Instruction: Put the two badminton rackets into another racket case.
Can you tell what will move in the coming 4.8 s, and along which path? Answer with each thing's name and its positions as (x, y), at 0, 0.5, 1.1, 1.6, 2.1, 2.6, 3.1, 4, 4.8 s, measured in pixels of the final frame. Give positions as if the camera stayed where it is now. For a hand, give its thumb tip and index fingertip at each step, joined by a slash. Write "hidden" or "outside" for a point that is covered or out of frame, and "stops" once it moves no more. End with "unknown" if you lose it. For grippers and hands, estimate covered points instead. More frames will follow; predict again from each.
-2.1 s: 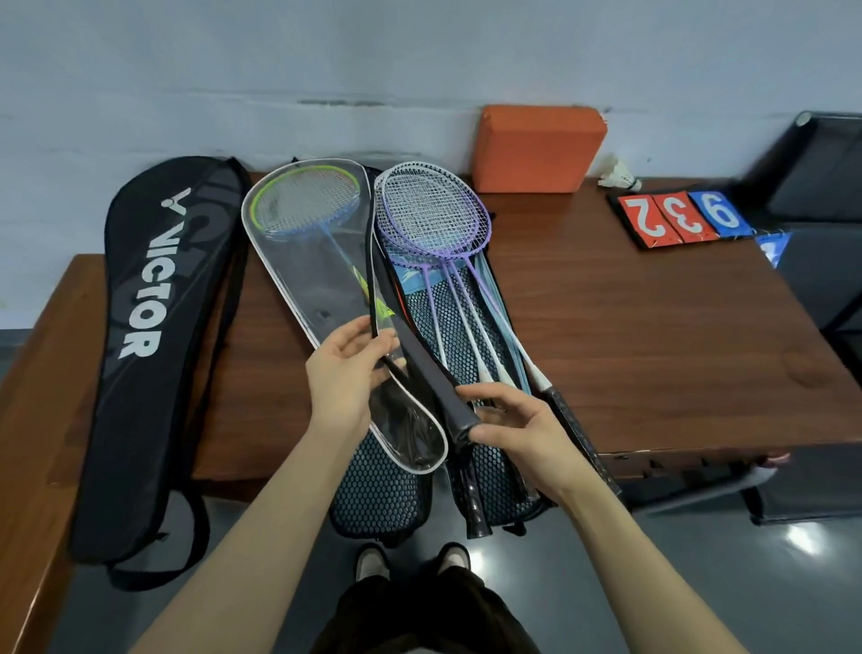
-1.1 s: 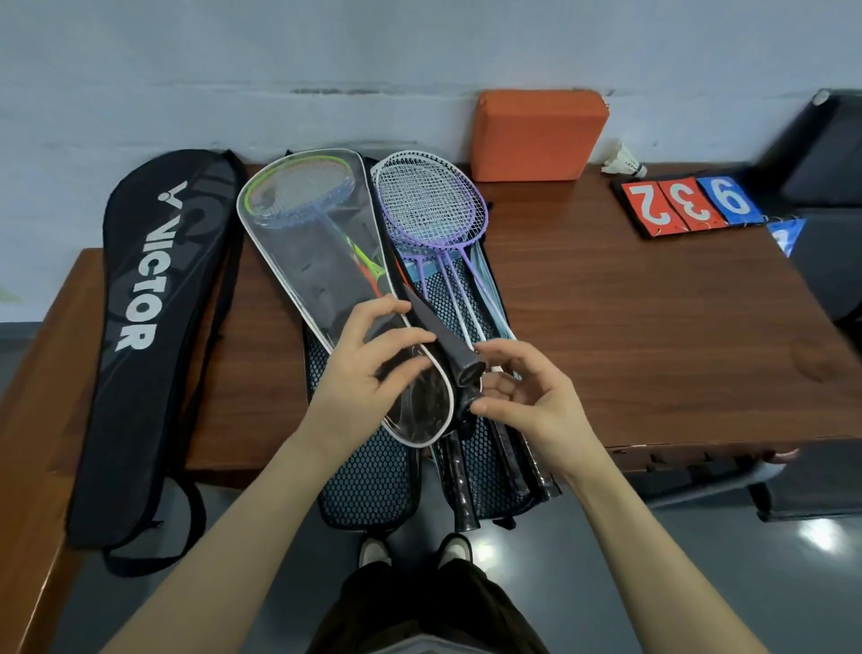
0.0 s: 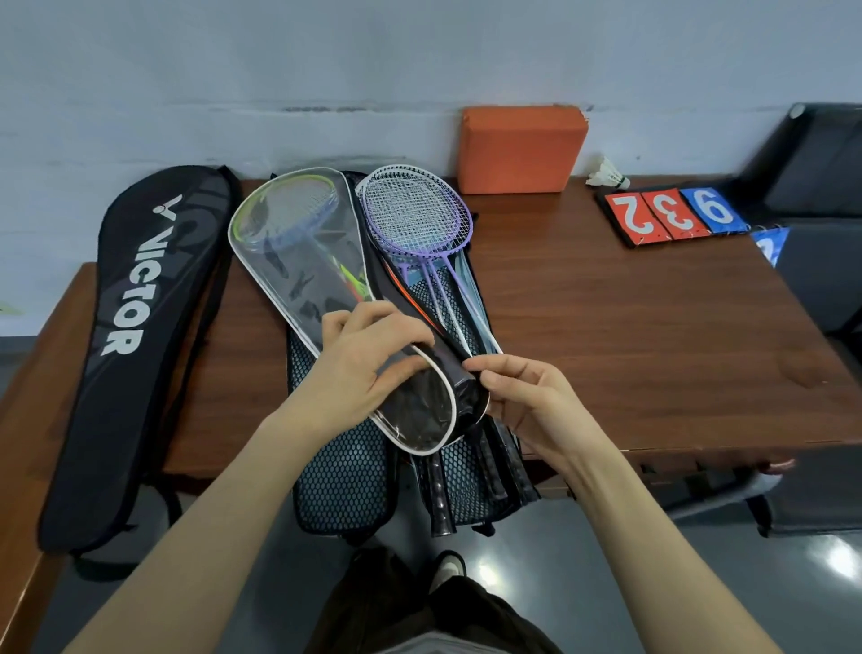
clear-front racket case with white trim: (339, 294) (351, 299) (369, 305) (356, 301) (331, 321) (323, 307) (287, 285) (274, 298) (260, 280)
pair of green and orange rackets: (346, 276) (357, 290) (375, 305) (365, 306) (344, 320) (335, 313) (301, 296) (282, 312) (259, 294)
left hand: (427, 354)/(434, 338) (442, 374)/(445, 344) (411, 381)/(405, 357) (316, 293)/(305, 273) (289, 316)/(291, 307) (293, 256)/(299, 254) (298, 178)/(277, 167) (275, 226)/(267, 189) (251, 167)/(270, 164)
right hand: (471, 387)/(463, 368) (466, 411)/(470, 392) (474, 384)/(483, 364) (383, 269)/(394, 250) (363, 273)/(375, 261) (342, 241)/(352, 242) (292, 232)/(287, 218) (283, 190)/(284, 171) (270, 178)/(264, 164)

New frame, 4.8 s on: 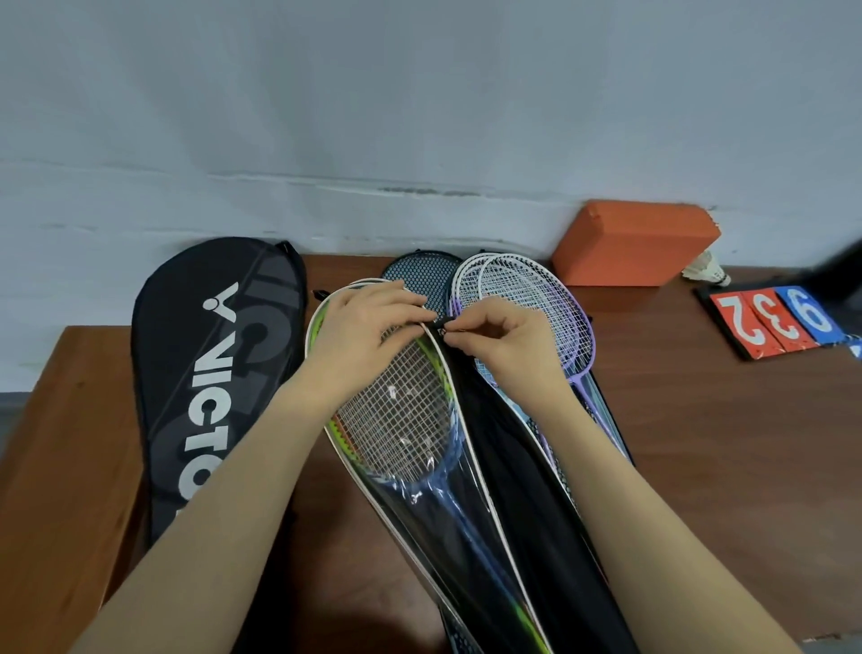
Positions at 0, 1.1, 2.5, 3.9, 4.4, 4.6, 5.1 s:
clear-front racket case with white trim: (458, 499) (468, 516) (511, 554) (553, 551) (610, 573) (630, 571) (673, 574)
pair of green and orange rackets: (465, 526) (487, 548) (529, 569) (562, 555) (614, 571) (635, 572) (673, 572)
left hand: (425, 325)/(437, 311) (476, 405)/(493, 375) (554, 472)/(550, 470) (626, 537)/(629, 525) outside/(744, 636) (787, 633)/(764, 618) (811, 596)/(806, 589)
right hand: (449, 338)/(451, 328) (518, 420)/(508, 420) (583, 507)/(573, 501) outside outside outside outside

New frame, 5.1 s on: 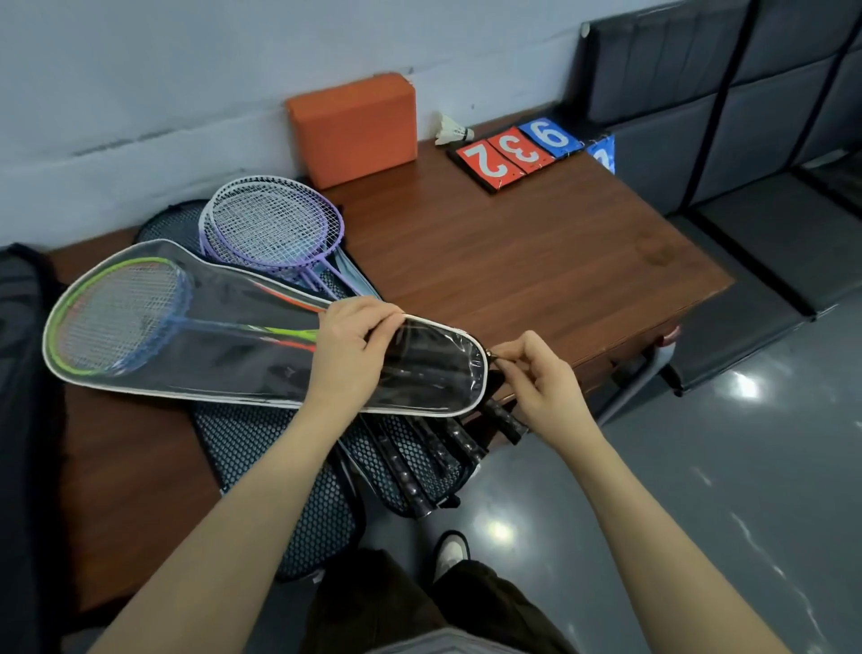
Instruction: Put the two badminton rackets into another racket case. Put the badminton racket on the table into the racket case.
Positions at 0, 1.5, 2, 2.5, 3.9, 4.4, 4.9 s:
clear-front racket case with white trim: (256, 333) (253, 394) (169, 436) outside outside (27, 460) outside
pair of green and orange rackets: (256, 332) (257, 390) (165, 413) outside outside (33, 459) outside
left hand: (395, 313)/(402, 312) (286, 443)/(235, 436) (143, 479)/(108, 457) outside outside outside outside
right hand: (501, 362)/(500, 366) (325, 388)/(313, 351) (228, 414)/(209, 382) outside (7, 465)/(22, 420) (48, 467)/(61, 423) (100, 433)/(109, 409)

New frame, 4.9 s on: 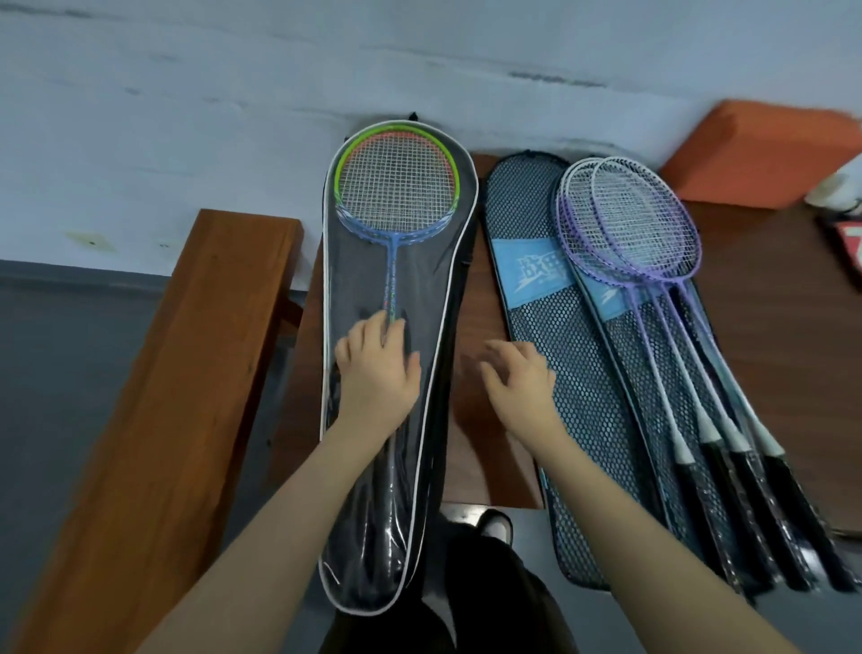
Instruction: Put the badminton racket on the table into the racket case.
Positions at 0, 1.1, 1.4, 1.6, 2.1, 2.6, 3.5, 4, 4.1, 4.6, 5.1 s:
clear-front racket case with white trim: (388, 337) (526, 318) stops
pair of green and orange rackets: (389, 330) (521, 315) stops
pair of purple and white rackets: (671, 317) (658, 316) (641, 320) (638, 320) (660, 330) (763, 352) (779, 338) (790, 320) (791, 321) (773, 319) (783, 368)
pair of purple and white rackets: (646, 324) (646, 324) (637, 329) (638, 329) (675, 329) (779, 352) (793, 347) (804, 336) (805, 337) (809, 335) (806, 368)
blue and black mesh racket case: (667, 371) (668, 364) (652, 368) (642, 364) (652, 371) (659, 371) (666, 369) (716, 368) (713, 370) (667, 361) (644, 363)
left hand: (413, 354)/(397, 333) (657, 383)/(641, 342) (642, 390)/(622, 351) (631, 392)/(609, 354) (633, 388)/(612, 354) (688, 397)/(654, 372) (705, 368)/(694, 345) (760, 287)/(755, 262) (753, 277)/(744, 251) (698, 260)/(685, 233) (696, 290)/(672, 266)
right hand: (483, 363)/(486, 342) (696, 394)/(702, 350) (649, 378)/(678, 337) (655, 377)/(668, 337) (719, 382)/(709, 347) (827, 410)/(817, 376) (846, 373)/(833, 368) (850, 359)/(850, 323) (850, 359)/(850, 325) (839, 357)/(830, 319) (828, 423)/(824, 383)

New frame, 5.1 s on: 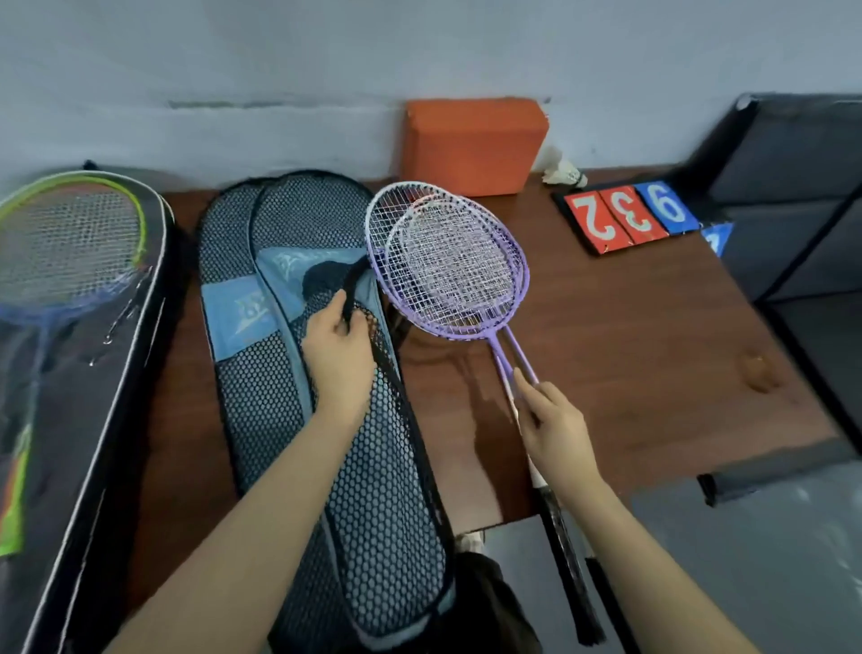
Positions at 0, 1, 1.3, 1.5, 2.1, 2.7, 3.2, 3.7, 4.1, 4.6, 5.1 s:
pair of purple and white rackets: (501, 357) (507, 380) (524, 378) (543, 383) (525, 416) (522, 428) (513, 445) (433, 407) (369, 344) (339, 354) (349, 376)
blue and black mesh racket case: (353, 391) (352, 398) (353, 394) (356, 393) (366, 395) (355, 406) (359, 405) (355, 414) (319, 384) (294, 377) (308, 391)
left hand: (355, 311)/(337, 289) (382, 354)/(368, 318) (376, 349)/(359, 316) (380, 352)/(363, 320) (364, 318)/(341, 294) (364, 331)/(335, 308) (390, 333)/(372, 306) (381, 376)/(368, 344) (322, 350)/(315, 321) (289, 358)/(287, 332) (361, 478)/(329, 429)
right hand: (523, 409)/(512, 371) (503, 412)/(502, 385) (526, 410)/(517, 403) (545, 418)/(537, 405) (534, 452)/(517, 434) (533, 451)/(520, 429) (529, 466)/(513, 448) (443, 426)/(431, 409) (375, 363)/(372, 350) (333, 344)/(340, 328) (384, 444)/(380, 414)

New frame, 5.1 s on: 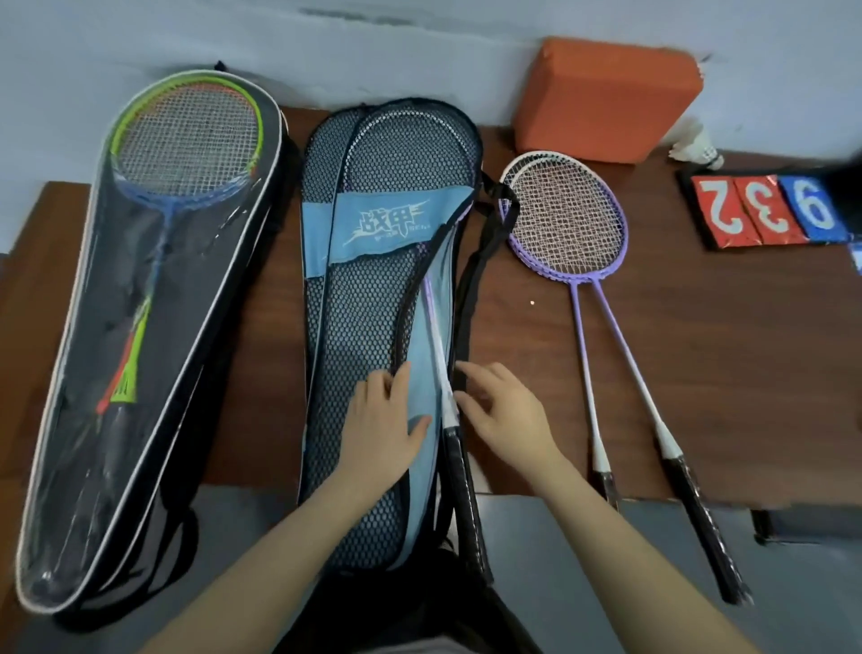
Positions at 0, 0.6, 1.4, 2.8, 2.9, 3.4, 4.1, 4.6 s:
pair of purple and white rackets: (434, 317) (438, 359) (406, 385) (345, 358) (342, 355) (342, 346) (337, 352) (350, 370)
blue and black mesh racket case: (391, 324) (400, 349) (367, 357) (326, 343) (322, 342) (327, 334) (336, 346) (347, 364)
left hand: (425, 418)/(404, 365) (399, 479)/(402, 438) (369, 499)/(374, 454) (315, 482)/(309, 442) (327, 488)/(305, 440) (342, 520)/(318, 451) (322, 511)/(312, 454) (325, 510)/(325, 468)
right hand: (456, 391)/(456, 361) (445, 500)/(457, 445) (396, 609)/(413, 534) (355, 531)/(352, 503) (350, 532)/(344, 510) (359, 439)/(379, 432) (381, 451)/(381, 450) (354, 553)/(374, 508)

